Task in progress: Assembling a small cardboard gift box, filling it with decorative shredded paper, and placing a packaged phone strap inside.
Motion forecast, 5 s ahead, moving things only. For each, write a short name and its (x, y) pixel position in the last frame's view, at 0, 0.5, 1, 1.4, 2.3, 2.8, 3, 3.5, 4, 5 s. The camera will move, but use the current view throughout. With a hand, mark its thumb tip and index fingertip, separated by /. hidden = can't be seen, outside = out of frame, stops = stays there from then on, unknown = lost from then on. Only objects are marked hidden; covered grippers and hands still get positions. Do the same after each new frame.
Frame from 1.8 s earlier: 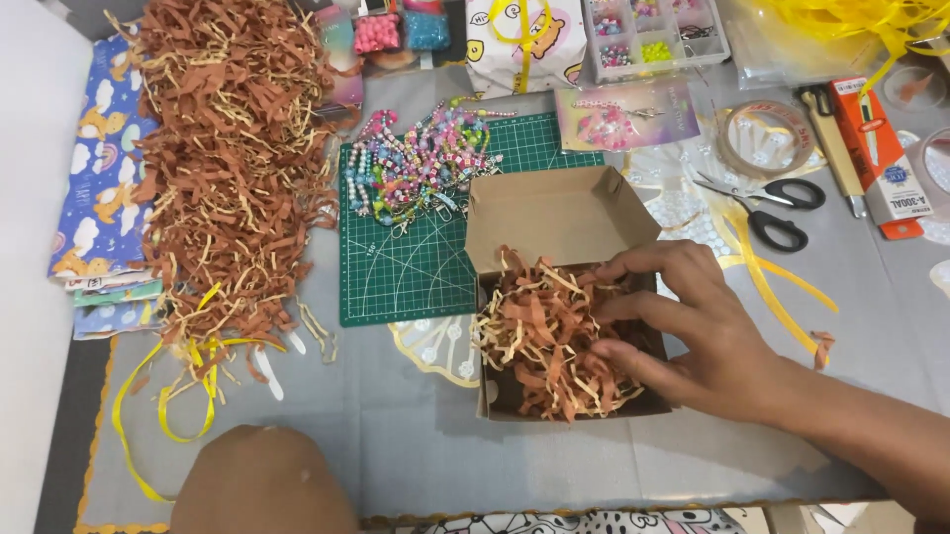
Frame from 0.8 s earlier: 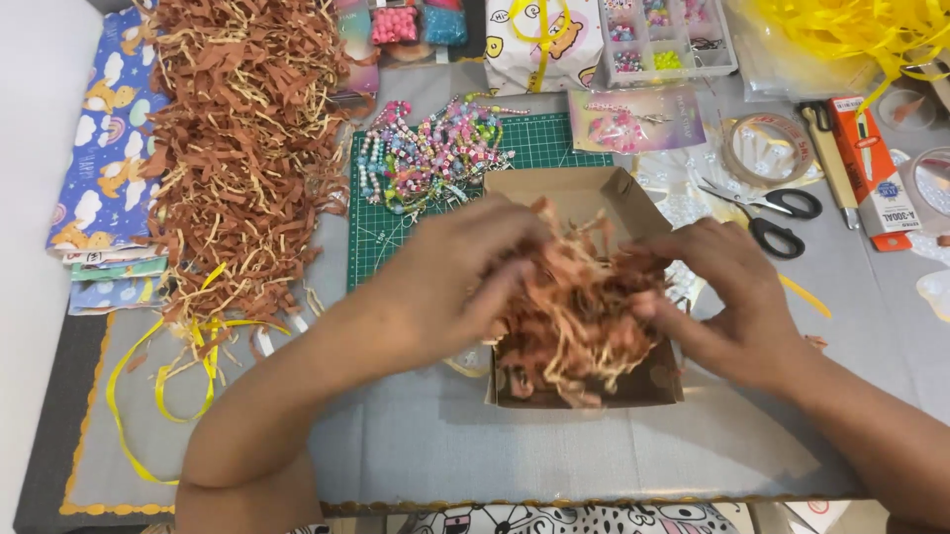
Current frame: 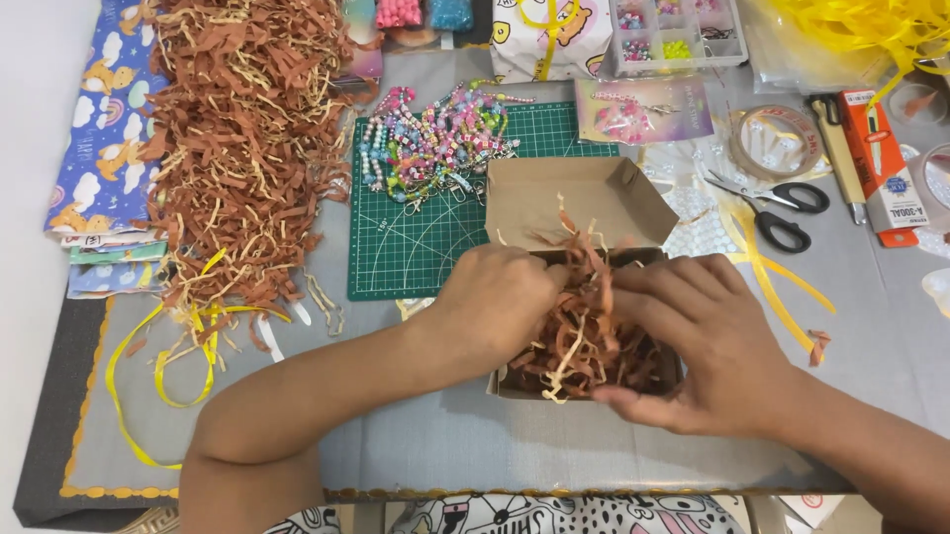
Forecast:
small brown cardboard box: (579, 267) (581, 274) (579, 269) (585, 269) (572, 249) (581, 244) (583, 245) (579, 245) (585, 244) (591, 254)
small bunch of brown shredded paper: (582, 323) (580, 309) (581, 319) (571, 326) (589, 296) (597, 288) (590, 289) (586, 291) (605, 295) (576, 294)
packaged pink beaded phone strap: (643, 110) (643, 110) (643, 110) (643, 110) (643, 110) (643, 110) (643, 110) (643, 110) (643, 110) (622, 107)
left hand: (541, 296)/(545, 289) (545, 288)/(559, 219) (557, 383)/(553, 359) (535, 309)/(549, 233) (543, 282)/(571, 235) (557, 309)/(547, 283) (539, 283)/(541, 275) (591, 396)/(534, 323) (595, 346)/(583, 283) (443, 226)/(451, 160)
right hand: (597, 382)/(603, 304) (653, 301)/(643, 271) (622, 367)/(602, 337) (608, 343)/(588, 278) (658, 247)/(682, 236) (653, 243)/(681, 258) (628, 287)/(641, 269) (629, 318)/(639, 306) (693, 258)/(657, 242) (631, 168)/(652, 133)

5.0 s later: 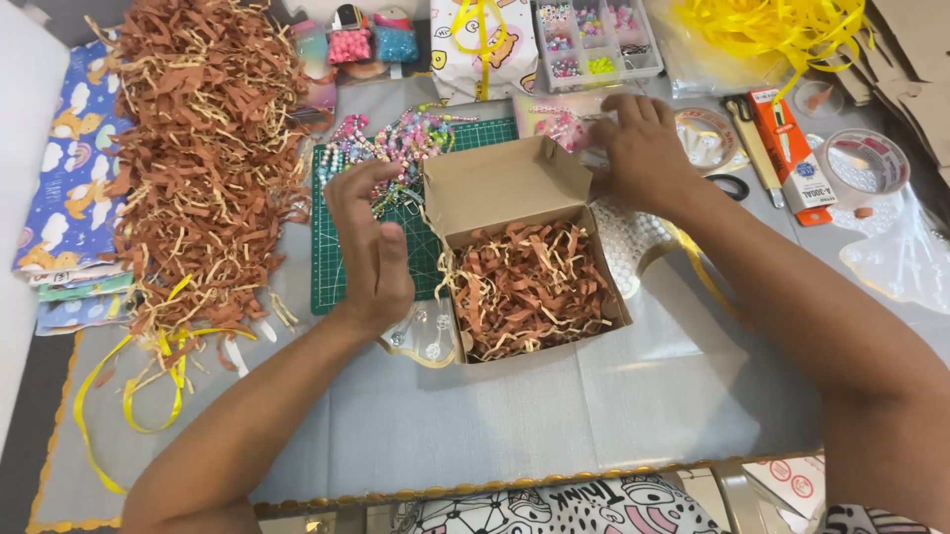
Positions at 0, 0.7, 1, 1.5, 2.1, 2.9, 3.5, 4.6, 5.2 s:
packaged pink beaded phone strap: (564, 119) (558, 119) (580, 101) (571, 93) (471, 265) (475, 284) (476, 280) (508, 280) (514, 272)
roll of clear tape: (702, 141) (702, 141) (708, 141) (659, 154) (564, 180) (575, 186) (666, 105) (696, 107) (696, 107)
left hand: (388, 229)/(395, 171) (399, 236)/(395, 198) (411, 245)/(404, 206) (402, 230)/(402, 210) (339, 235)/(465, 243) (440, 291)/(462, 272) (435, 287)/(460, 263) (474, 313)/(468, 254) (449, 293)/(444, 266)
right hand: (579, 173)/(595, 140) (578, 142)/(590, 139) (608, 105)/(612, 111) (616, 78)/(629, 102) (512, 299)/(513, 299) (595, 238)/(553, 143) (660, 164)/(645, 52) (546, 246)/(548, 248) (576, 238)/(571, 229)

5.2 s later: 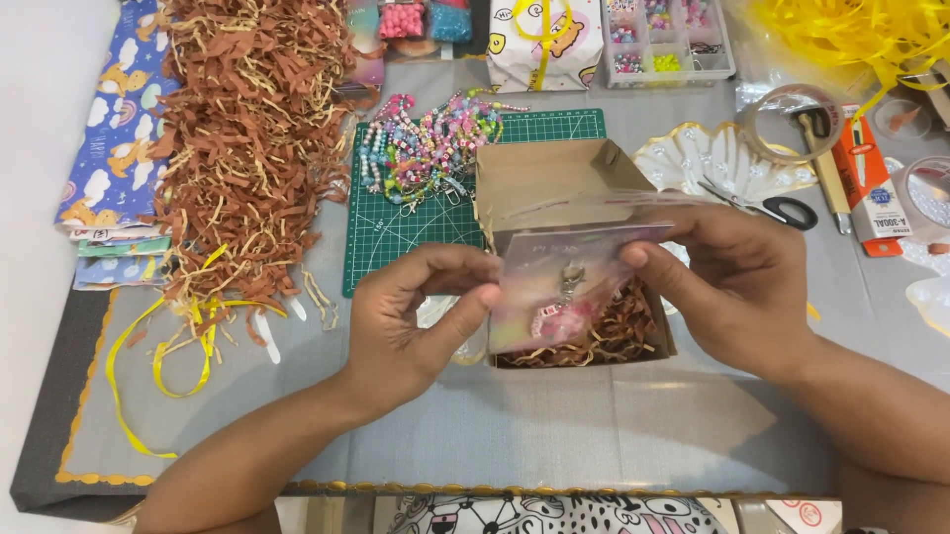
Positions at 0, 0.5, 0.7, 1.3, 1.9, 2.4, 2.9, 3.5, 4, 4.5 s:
packaged pink beaded phone strap: (567, 285) (564, 311) (553, 329) (540, 338) (534, 348) (541, 350) (532, 340) (516, 353) (525, 352) (474, 249)
left hand: (495, 298)/(492, 269) (513, 322)/(528, 306) (511, 317)/(517, 291) (495, 284)/(502, 270) (501, 292)/(481, 266) (511, 309)/(494, 274) (506, 303)/(524, 288) (501, 299)/(518, 300) (503, 313)/(520, 297) (407, 245)/(397, 222)
right hand: (633, 254)/(628, 243) (626, 268)/(619, 255) (600, 291)/(595, 285) (599, 260)/(581, 255) (610, 279)/(568, 291) (569, 297)/(564, 287) (575, 302)/(575, 245) (576, 295)/(577, 286) (586, 330)/(609, 301) (574, 291)/(572, 236)

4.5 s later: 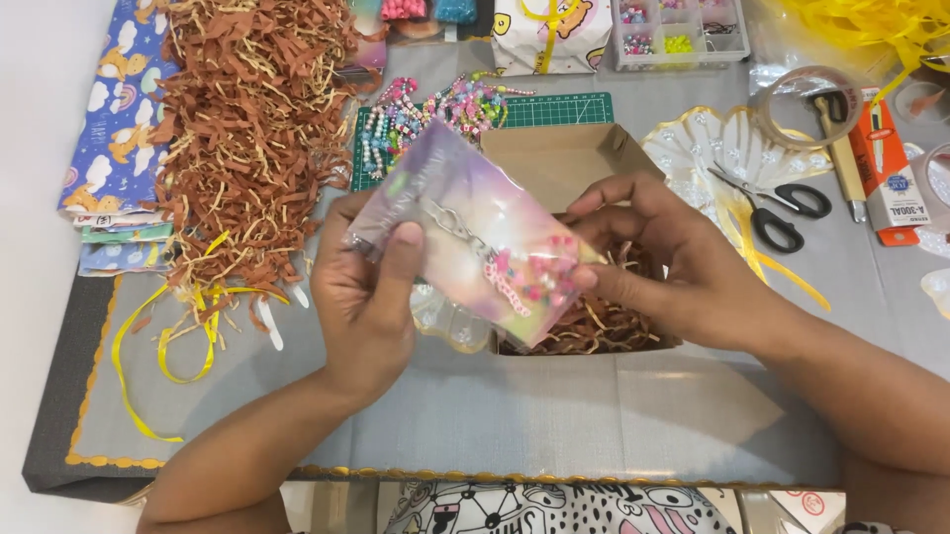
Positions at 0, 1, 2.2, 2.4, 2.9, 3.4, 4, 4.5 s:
packaged pink beaded phone strap: (475, 237) (590, 272) (581, 280) (565, 288) (542, 285) (547, 289) (532, 285) (532, 282)
left hand: (407, 233)/(397, 209) (537, 325)/(478, 186) (507, 281)/(491, 253) (510, 291)/(492, 266) (524, 301)/(485, 280) (508, 283)/(483, 236) (483, 254)/(480, 252) (490, 257)/(497, 253)
right hand: (578, 281)/(576, 224) (636, 280)/(630, 239) (576, 244)/(546, 214) (563, 232)/(489, 226) (560, 237)/(506, 224) (575, 242)/(547, 241) (500, 268)/(513, 254) (510, 266)/(523, 263)

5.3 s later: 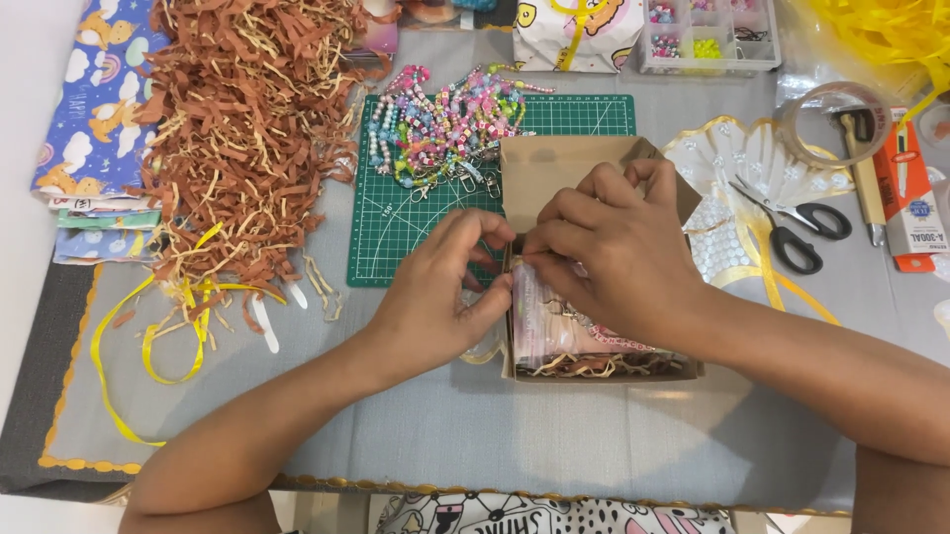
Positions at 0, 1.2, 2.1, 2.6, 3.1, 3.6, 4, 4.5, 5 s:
small brown cardboard box: (598, 258) (602, 258) (602, 258) (591, 230) (571, 213) (579, 237) (588, 268) (582, 270) (572, 248)
packaged pink beaded phone strap: (576, 314) (633, 303) (630, 299) (630, 299) (630, 299) (630, 299) hidden hidden hidden
left hand: (509, 282)/(509, 245) (562, 340)/(537, 315) (485, 215)/(472, 219) (500, 233)/(486, 157) (471, 206)/(457, 149) (467, 217)/(481, 195) (469, 226)/(497, 208) (469, 353)/(526, 226) (504, 312)/(533, 208)
right hand: (525, 243)/(536, 249) (661, 325)/(669, 306) (725, 220)/(737, 225) (673, 219)/(714, 234) (667, 189)/(655, 204) (672, 203)/(661, 204) (664, 228)/(648, 195) (707, 313)/(650, 196) (653, 320)/(611, 204)

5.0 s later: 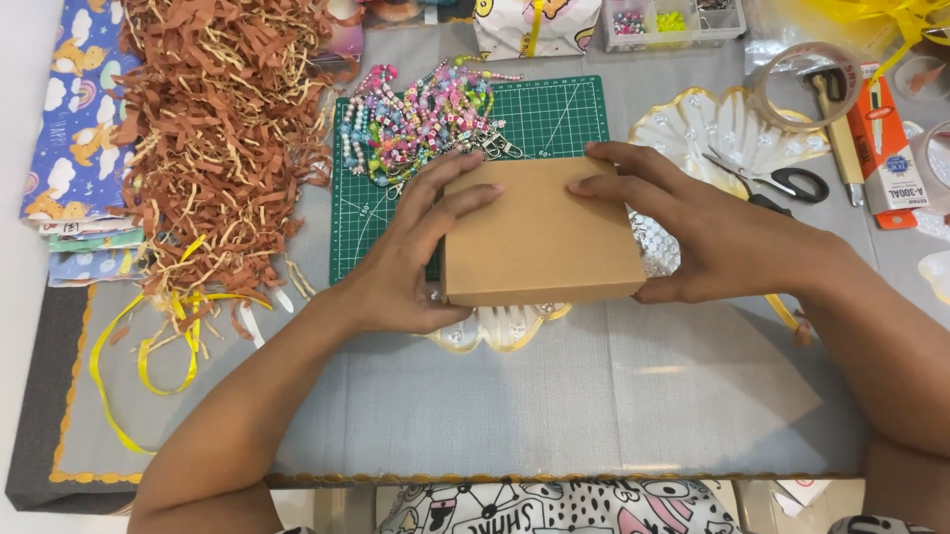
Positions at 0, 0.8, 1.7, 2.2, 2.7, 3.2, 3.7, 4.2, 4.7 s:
small brown cardboard box: (542, 233) (526, 229) (534, 223) (525, 210) (501, 221) (494, 223) (541, 212) (544, 215) (552, 235)
left hand: (482, 301)/(496, 195) (483, 292)/(494, 198) (497, 290)/(494, 194) (499, 259)/(508, 227) (542, 318)/(549, 279) (555, 317)/(544, 280) (453, 215)/(450, 181) (461, 229)/(457, 157) (493, 288)/(468, 171)
right hand: (630, 297)/(577, 186) (613, 276)/(572, 189) (611, 301)/(569, 188) (609, 265)/(571, 186) (566, 295)/(548, 205) (565, 328)/(538, 211) (618, 292)/(593, 157) (569, 299)/(545, 183) (577, 340)/(553, 204)

